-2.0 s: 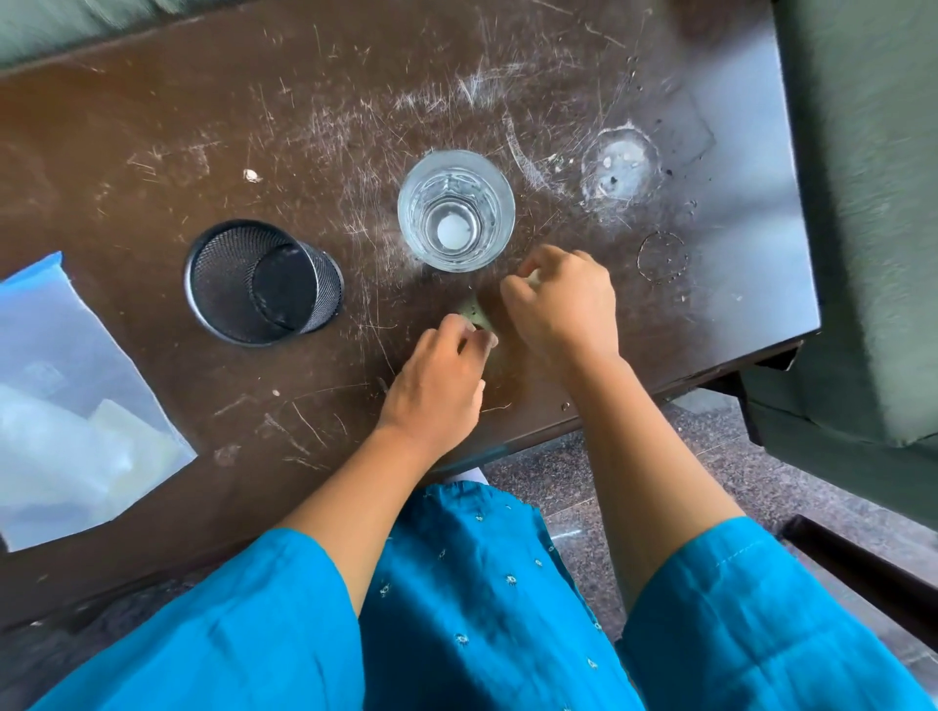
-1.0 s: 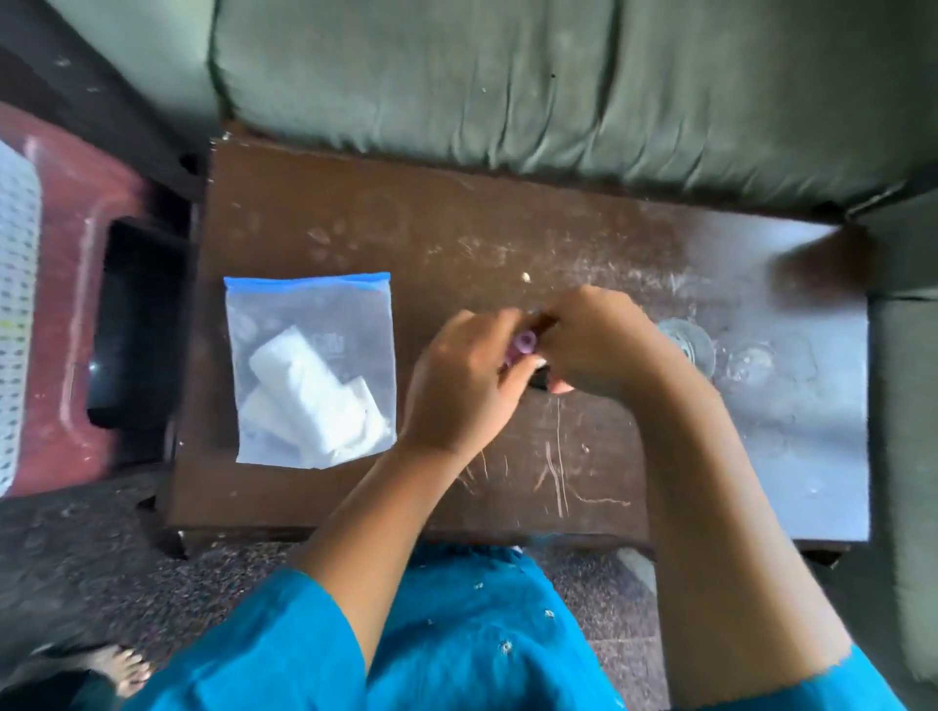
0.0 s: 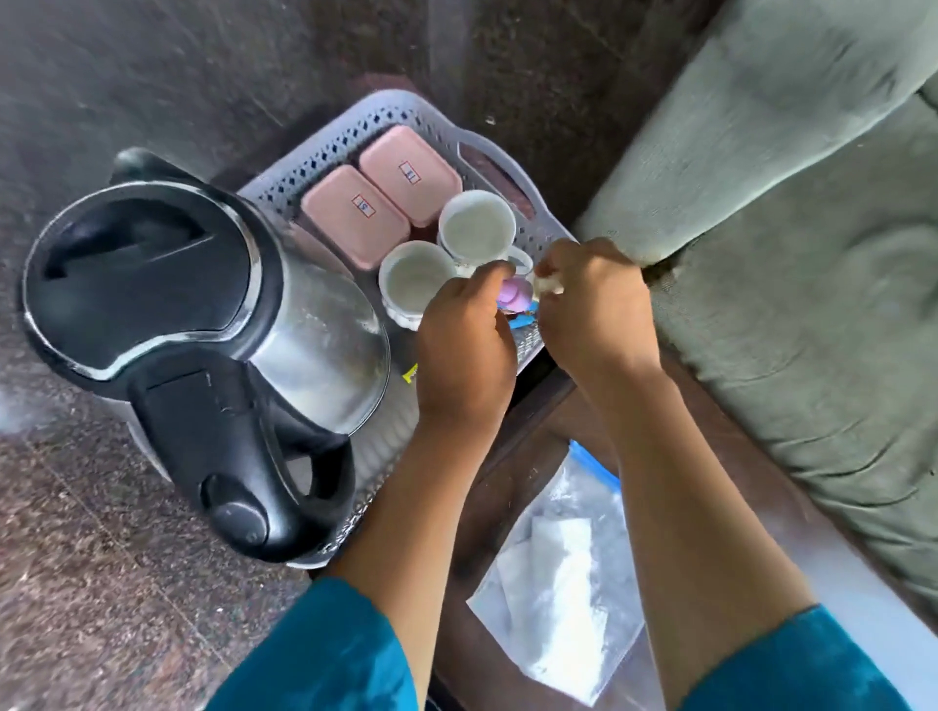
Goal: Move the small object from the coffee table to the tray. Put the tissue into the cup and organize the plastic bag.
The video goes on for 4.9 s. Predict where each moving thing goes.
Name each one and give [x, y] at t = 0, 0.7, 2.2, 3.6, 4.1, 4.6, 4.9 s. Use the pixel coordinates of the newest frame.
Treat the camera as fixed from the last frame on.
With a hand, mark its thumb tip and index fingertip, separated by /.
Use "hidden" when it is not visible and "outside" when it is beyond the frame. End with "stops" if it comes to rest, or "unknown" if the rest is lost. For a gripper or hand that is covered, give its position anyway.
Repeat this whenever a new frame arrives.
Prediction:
left hand: [478, 313]/[509, 272] [519, 281]/[519, 274] [652, 523]/[653, 480] unknown
right hand: [567, 290]/[547, 269] [554, 265]/[549, 266] [704, 514]/[717, 495] unknown

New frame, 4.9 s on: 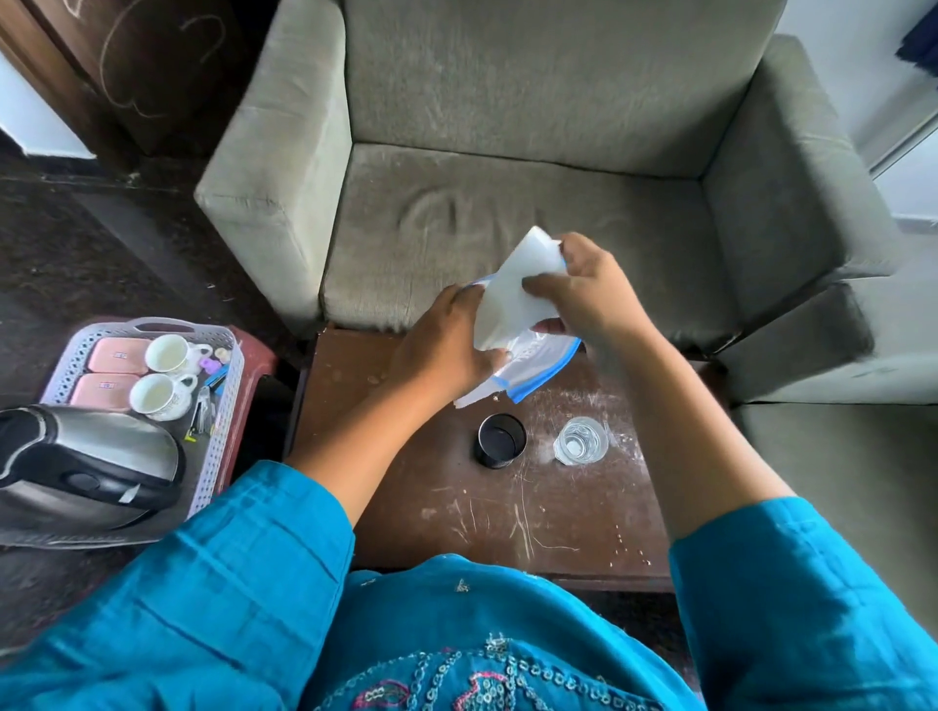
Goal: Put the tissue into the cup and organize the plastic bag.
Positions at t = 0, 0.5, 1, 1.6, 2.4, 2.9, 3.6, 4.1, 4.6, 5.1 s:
clear zip bag with blue seal: [522, 356] [495, 357] [463, 392] [460, 412] [478, 378] [515, 234] [519, 148] [516, 215] [472, 212] [304, 258]
white tissue: [519, 289] [540, 310] [544, 422] [511, 435] [499, 435] stops
left hand: [501, 353]/[486, 290] [456, 362]/[469, 322] [440, 419]/[438, 372] [445, 442]/[440, 399] [433, 390]/[477, 361] [475, 188]/[470, 215] [452, 172]/[458, 123] [384, 208]/[406, 188] [407, 211]/[422, 180] [264, 261]/[227, 265]
right hand: [528, 287]/[535, 273] [560, 307]/[580, 280] [558, 406]/[553, 405] [514, 436]/[519, 417] [500, 393]/[519, 338] [564, 200]/[582, 206] [576, 166]/[578, 119] [573, 204]/[573, 192] [546, 162]/[531, 167] [393, 271]/[410, 226]

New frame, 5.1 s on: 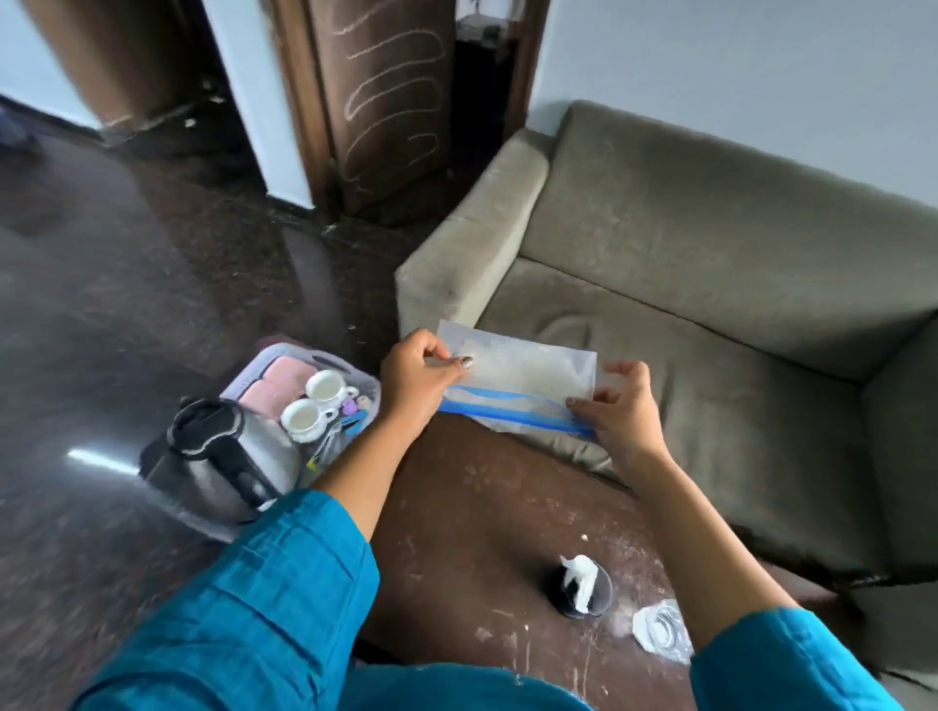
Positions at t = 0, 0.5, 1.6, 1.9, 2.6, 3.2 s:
clear zip bag with blue seal: [516, 381] [325, 379] [300, 369] [297, 381] hidden hidden
left hand: [470, 364]/[447, 362] [284, 402]/[274, 395] [303, 399]/[293, 365] [387, 441]/[393, 399] [591, 626]/[611, 554] [581, 611]/[604, 567]
right hand: [567, 405]/[596, 373] [383, 396]/[376, 374] [337, 402]/[318, 371] [394, 442]/[404, 400] [648, 628]/[676, 601] [652, 640]/[660, 589]

